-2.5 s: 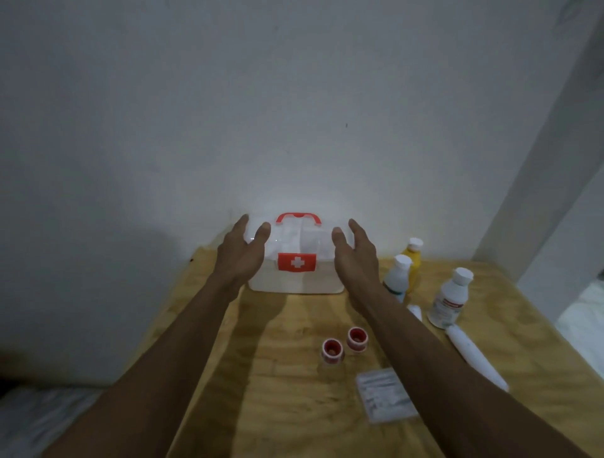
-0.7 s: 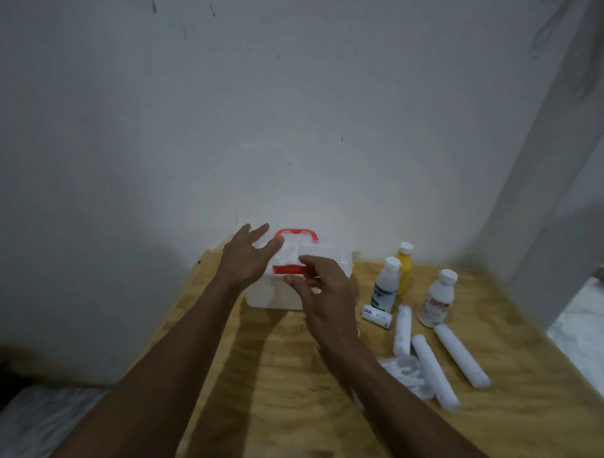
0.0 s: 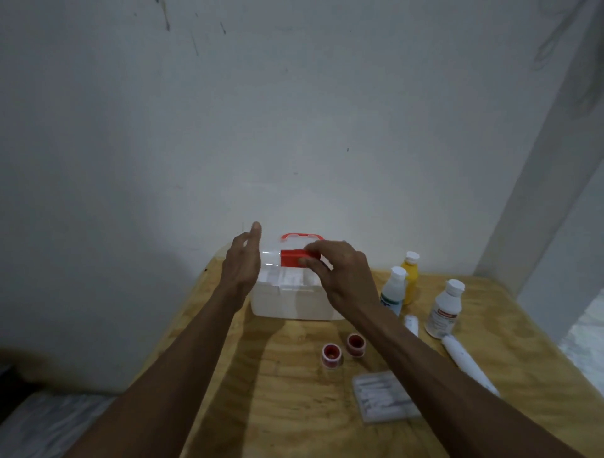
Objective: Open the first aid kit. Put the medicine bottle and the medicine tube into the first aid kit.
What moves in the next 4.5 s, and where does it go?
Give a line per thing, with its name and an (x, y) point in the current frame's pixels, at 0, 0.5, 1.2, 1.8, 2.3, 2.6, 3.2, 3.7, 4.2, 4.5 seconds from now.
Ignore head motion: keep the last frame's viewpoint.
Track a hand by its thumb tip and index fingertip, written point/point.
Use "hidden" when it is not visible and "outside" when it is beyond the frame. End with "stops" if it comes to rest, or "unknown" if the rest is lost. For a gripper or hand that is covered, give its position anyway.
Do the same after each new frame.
clear flat plastic case: (387, 397) (387, 397) (387, 397) (387, 397) (387, 397) (394, 396) (335, 240) (328, 282) (327, 288) (322, 280)
left hand: (257, 220)/(254, 230) (283, 234)/(263, 232) (291, 253)/(267, 237) (291, 253)/(270, 239) (291, 254)/(273, 242) (291, 255)/(273, 242) (290, 254)/(273, 243) (287, 252)/(273, 243) stops
right hand: (304, 257)/(307, 250) (308, 170)/(314, 164) (314, 166)/(317, 160) (324, 176)/(329, 162) (383, 392)/(357, 351) (391, 422)/(349, 362) (319, 224)/(338, 202) (310, 270)/(327, 245) (315, 271)/(324, 266) (318, 239)/(326, 253)

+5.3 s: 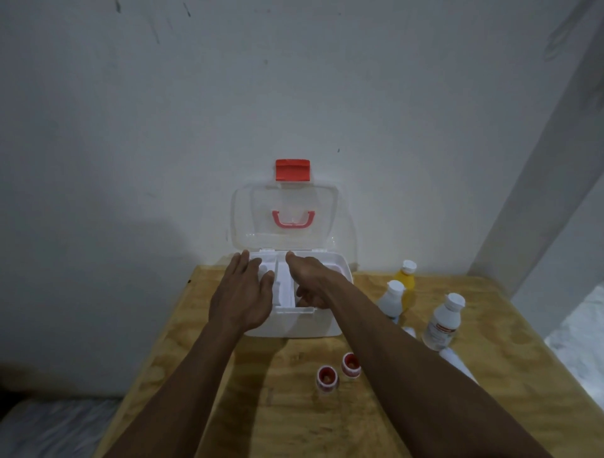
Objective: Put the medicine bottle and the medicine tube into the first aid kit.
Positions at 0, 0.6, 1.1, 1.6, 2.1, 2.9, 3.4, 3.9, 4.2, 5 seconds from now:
red and white tape roll: (327, 379) (327, 379) (327, 379) (326, 376) (255, 285) (253, 271) stops
red and white tape roll: (351, 365) (351, 365) (351, 365) (352, 365) (302, 270) (264, 265) stops
short labelled gauze roll: (380, 342) (380, 342) (380, 342) (380, 342) (380, 342) (380, 342) (380, 342) (380, 342) (388, 345) (320, 318)
long white tube-shaped roll: (443, 408) (443, 408) (443, 408) (443, 408) (443, 408) (443, 408) (443, 408) (443, 408) (439, 404) (377, 324)
left hand: (268, 270)/(259, 255) (270, 268)/(258, 256) (337, 362)/(329, 339) (335, 384)/(333, 376) (260, 294)/(256, 284) (256, 268)/(250, 263) (254, 270)/(249, 265) (378, 342)/(376, 327) (388, 347)/(388, 334) (328, 323)/(324, 305)
right hand: (290, 254)/(290, 271) (301, 250)/(302, 260) (360, 345)/(355, 336) (351, 366)/(350, 368) (298, 273)/(300, 271) (258, 262)/(263, 259) (275, 261)/(273, 250) (424, 317)/(416, 308) (429, 376)/(439, 365) (370, 306)/(379, 282)

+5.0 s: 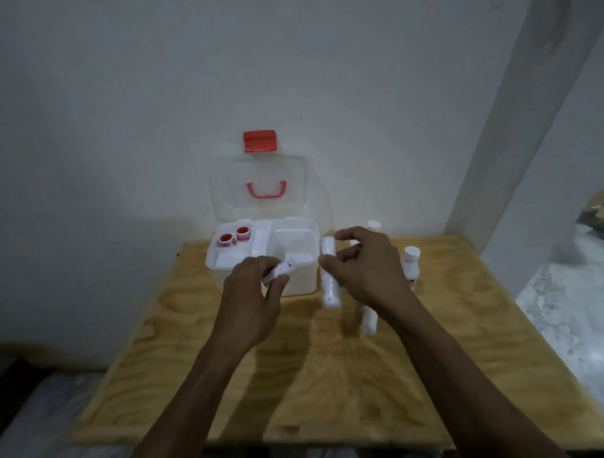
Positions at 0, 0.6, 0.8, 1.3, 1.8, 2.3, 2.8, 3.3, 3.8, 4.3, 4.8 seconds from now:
short labelled gauze roll: (279, 271) (230, 248) (232, 254) (232, 252) (229, 258) stops
long white tube-shaped roll: (370, 319) (370, 319) (370, 319) (370, 319) (370, 319) (384, 301) (367, 307) (264, 227) (271, 245) (271, 254) hidden
long white tube-shaped roll: (329, 272) (255, 237) (254, 245) stops
long white tube-shaped roll: (412, 314) (412, 314) (412, 314) (412, 314) (418, 322) (422, 328) (395, 312) (294, 220) (291, 247) (287, 260) (285, 260)
left hand: (286, 273)/(283, 260) (231, 248)/(227, 238) (229, 248)/(229, 243) (232, 247)/(228, 237) (314, 278)/(308, 266) (386, 304)/(365, 295) (364, 304)/(355, 269) (274, 225)/(261, 193) (278, 250)/(277, 234) (272, 246)/(279, 237) (270, 241)/(279, 244)
right hand: (320, 256)/(333, 236) (251, 228)/(262, 215) (244, 230)/(259, 220) (249, 230)/(264, 219) (347, 259)/(347, 251) (403, 310)/(418, 298) (385, 295)/(382, 273) (293, 214)/(293, 191) (296, 249)/(288, 239) (291, 259)/(283, 240) (293, 258)/(285, 240)

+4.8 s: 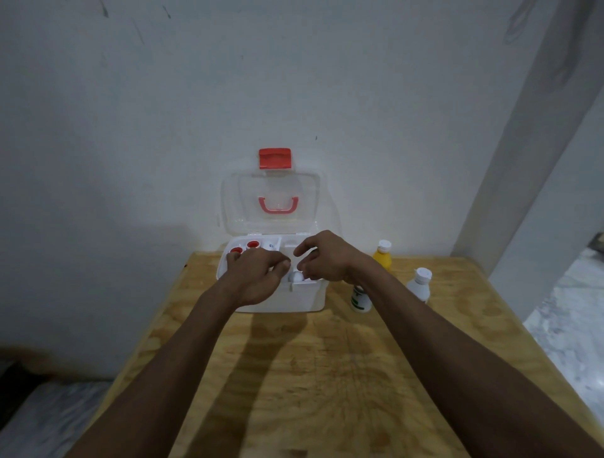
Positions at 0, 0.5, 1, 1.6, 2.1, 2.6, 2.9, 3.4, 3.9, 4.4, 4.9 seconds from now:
white bottle with green label: (362, 292) (362, 292) (362, 292) (362, 292) (373, 287) (350, 248) (296, 220) (298, 251) (295, 255) stops
white bottle with red label: (419, 286) (419, 286) (419, 286) (419, 286) (419, 297) (398, 249) (328, 228) (313, 261) stops
yellow bottle with white cap: (382, 258) (382, 258) (382, 258) (382, 258) (382, 258) (382, 258) (382, 258) (382, 258) (382, 258) (382, 258) (378, 271)
left hand: (283, 257)/(291, 260) (284, 252)/(290, 257) (284, 250)/(289, 253) (375, 265)/(367, 239) (378, 272)/(377, 255) (352, 226)/(351, 207) (301, 200)/(296, 186) (301, 244)/(300, 231) (300, 255)/(298, 238) (299, 249)/(293, 230) (270, 251)/(260, 246)
right hand: (305, 276)/(296, 257) (310, 270)/(297, 253) (311, 268)/(299, 251) (411, 245)/(410, 229) (414, 282)/(417, 266) (399, 227)/(403, 211) (328, 210)/(330, 194) (308, 250)/(308, 237) (309, 262)/(311, 243) (318, 248)/(319, 230) (377, 253)/(375, 242)

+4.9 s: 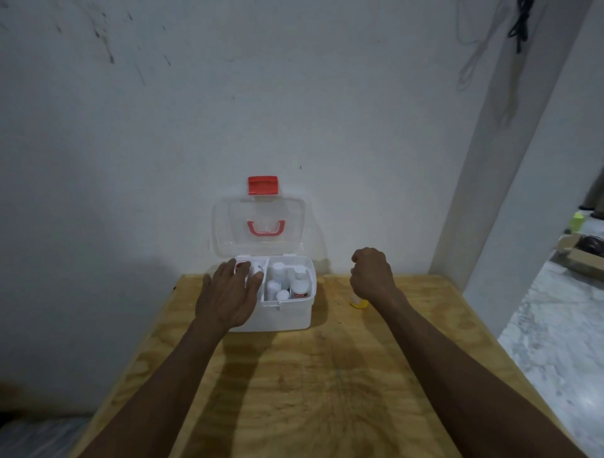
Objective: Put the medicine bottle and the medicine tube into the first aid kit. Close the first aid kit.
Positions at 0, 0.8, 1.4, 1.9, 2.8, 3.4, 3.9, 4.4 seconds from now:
yellow bottle with white cap: (360, 288) (288, 246) (289, 268) (289, 269) (289, 267) hidden hidden hidden
left hand: (258, 272)/(249, 267) (258, 277)/(250, 264) (258, 278)/(249, 264) (258, 278)/(250, 264) (257, 276)/(251, 264) (215, 266)/(216, 253) (237, 279)/(237, 262) (255, 299)/(239, 264)
right hand: (359, 272)/(357, 262) (288, 224)/(288, 213) (283, 261)/(286, 246) (284, 252)/(288, 243) (270, 180)/(273, 185) (269, 266)/(268, 265) (266, 294)/(270, 284) (263, 304)/(278, 264)

